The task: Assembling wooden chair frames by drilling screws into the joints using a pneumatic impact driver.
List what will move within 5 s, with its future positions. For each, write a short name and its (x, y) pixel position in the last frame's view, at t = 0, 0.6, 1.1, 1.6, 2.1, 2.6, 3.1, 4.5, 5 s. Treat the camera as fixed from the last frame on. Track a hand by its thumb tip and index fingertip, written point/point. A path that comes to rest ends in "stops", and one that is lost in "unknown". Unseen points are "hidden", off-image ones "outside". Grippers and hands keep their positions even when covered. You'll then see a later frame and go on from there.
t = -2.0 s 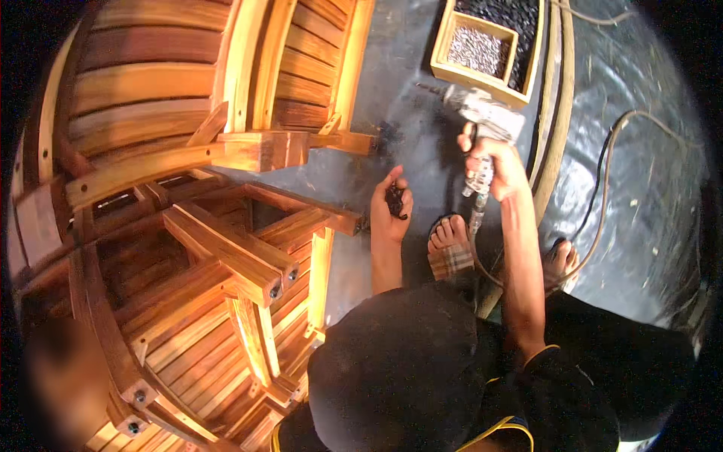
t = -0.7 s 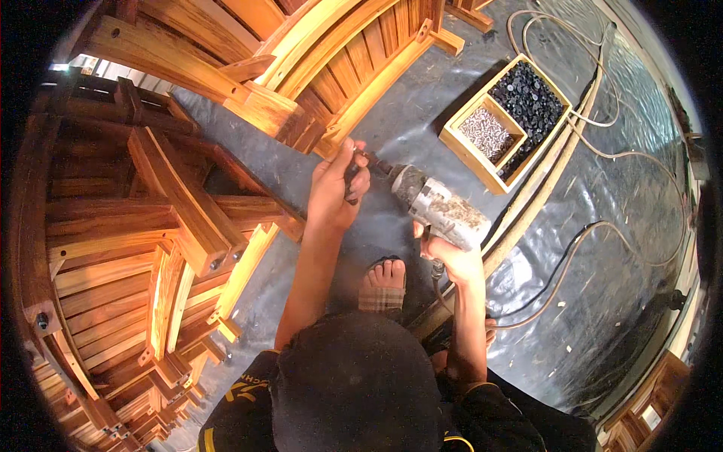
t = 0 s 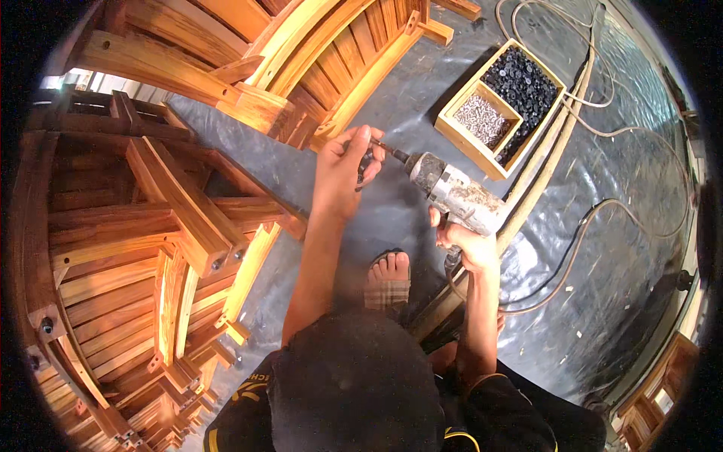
pneumatic impact driver: (458, 195) (457, 196) (455, 198) (444, 201) (426, 206) (400, 208) (386, 209) (473, 187) (447, 203)
handful of black plastic foot pads: (364, 167) (351, 176) (354, 177) (339, 180) (335, 188) (319, 193) (308, 195) (381, 167) (346, 171)
left hand: (364, 128)/(380, 136) (356, 148)/(368, 140) (354, 149)/(366, 150) (332, 141)/(349, 147) (321, 141)/(342, 148) (308, 143)/(331, 147) (300, 147)/(320, 140) (385, 142)/(397, 155) (341, 138)/(357, 143)
right hand: (443, 235)/(438, 203) (437, 234)/(435, 209) (437, 236)/(431, 211) (433, 238)/(423, 207) (423, 240)/(411, 220) (398, 241)/(397, 221) (387, 239)/(386, 219) (461, 220)/(460, 197) (439, 233)/(433, 210)

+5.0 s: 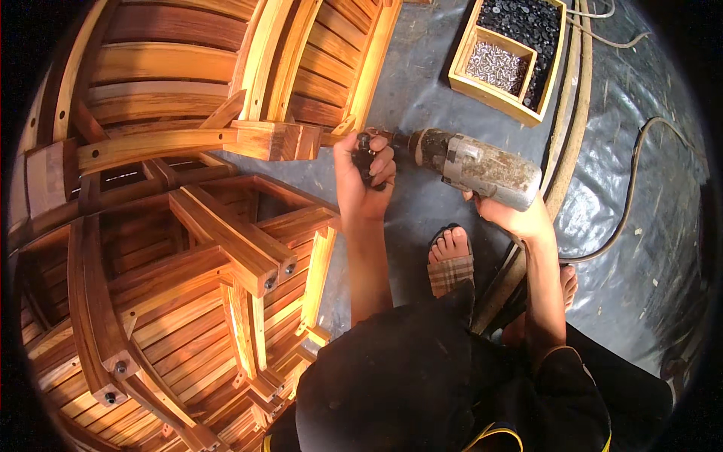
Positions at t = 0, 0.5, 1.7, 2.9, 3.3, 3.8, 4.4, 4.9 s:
pneumatic impact driver: (478, 167) (474, 170) (410, 190) (407, 182) (407, 183) (401, 180) (394, 179) (393, 180)
handful of black plastic foot pads: (366, 164) (365, 165) (332, 201) (358, 238) (363, 235) (366, 233) (368, 232) (363, 226)
left hand: (350, 134)/(368, 134) (348, 127)/(372, 126) (312, 160)/(324, 137) (353, 211)/(366, 196) (357, 209)/(370, 194) (367, 209)/(371, 200) (368, 209)/(375, 199) (353, 199)/(365, 195)
right hand: (478, 202)/(465, 179) (480, 206)/(471, 190) (419, 216)/(412, 189) (415, 213)/(406, 183) (413, 214)/(403, 181) (414, 211)/(400, 180) (405, 213)/(391, 178) (406, 211)/(391, 182)

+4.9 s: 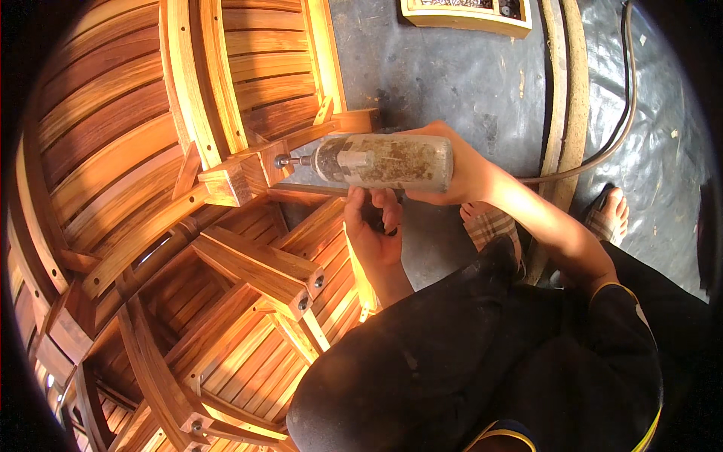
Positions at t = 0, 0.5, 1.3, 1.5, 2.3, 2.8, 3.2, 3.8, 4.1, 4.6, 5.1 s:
pneumatic impact driver: (383, 162) (391, 158) (442, 122) (441, 127) (439, 128) (442, 150) (437, 155) (442, 147) (448, 152) (450, 152) (439, 165)
handful of black plastic foot pads: (375, 216) (380, 217) (372, 202) (377, 197) (365, 188) (339, 201) (337, 198) (344, 206) (340, 204) (335, 211) (327, 222)
left hand: (355, 192)/(365, 182) (364, 190)/(369, 192) (350, 171)/(357, 154) (349, 166)/(357, 146) (335, 157)/(347, 144) (290, 170)/(314, 165) (284, 170)/(309, 160) (285, 179)/(309, 158) (279, 186)/(314, 173) (285, 183)/(307, 171) (272, 192)/(294, 178)
right hand: (410, 191)/(382, 164) (412, 191)/(391, 161) (454, 163)/(432, 145) (452, 163)/(435, 151) (458, 168)/(446, 151) (469, 182)/(456, 160) (469, 181)/(461, 162) (469, 182)/(453, 156) (473, 187)/(452, 164) (474, 185)/(452, 168) (464, 191)/(441, 165)

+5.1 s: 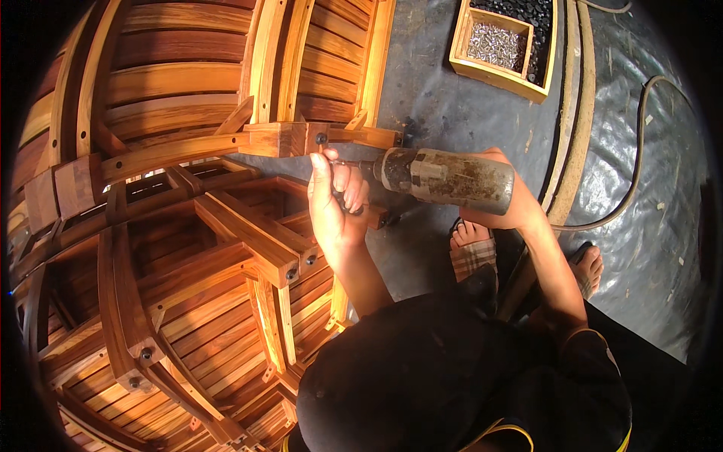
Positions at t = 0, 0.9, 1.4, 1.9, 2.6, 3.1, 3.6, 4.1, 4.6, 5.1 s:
pneumatic impact driver: (447, 179) (431, 180) (408, 175) (409, 173) (417, 161) (406, 161) (402, 163) (397, 163) (396, 164) (407, 169)
handful of black plastic foot pads: (342, 200) (336, 200) (330, 204) (336, 210) (364, 234) (366, 237) (369, 235) (375, 232) (379, 238) (363, 237)
black plastic foot pad: hidden (317, 146) (300, 140) stops
left hand: (306, 160)/(329, 154) (317, 155)/(334, 128) (307, 160)/(316, 132) (318, 167)/(328, 142) (350, 206)/(366, 196) (352, 210)/(368, 203) (353, 209)/(368, 204) (363, 207)/(375, 203) (363, 203)/(378, 200) (337, 199)/(359, 196)
right hand: (462, 205)/(450, 179) (440, 203)/(426, 174) (416, 197)/(399, 168) (419, 198)/(407, 174) (431, 179)/(412, 176) (417, 189)/(413, 172) (412, 189)/(414, 175) (411, 193)/(410, 177) (410, 191)/(407, 177) (420, 196)/(412, 183)

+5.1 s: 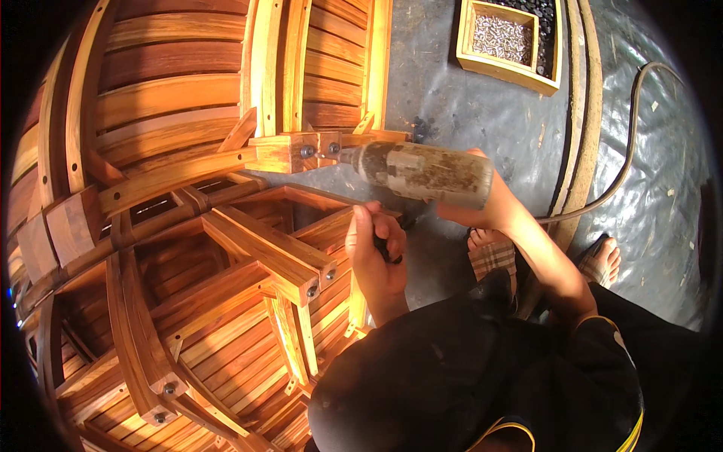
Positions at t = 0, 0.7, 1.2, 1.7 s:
pneumatic impact driver: (425, 174) (452, 193) (460, 173) (473, 165)
handful of black plastic foot pads: (383, 247) (355, 212) (378, 207) (377, 207)
left hand: (353, 211)/(376, 206) (302, 175)/(333, 167) (344, 178)/(369, 163) (333, 170)/(360, 162)
right hand: (439, 202)/(431, 189) (466, 223)/(446, 190) (466, 201)/(460, 192) (476, 200)/(459, 186)

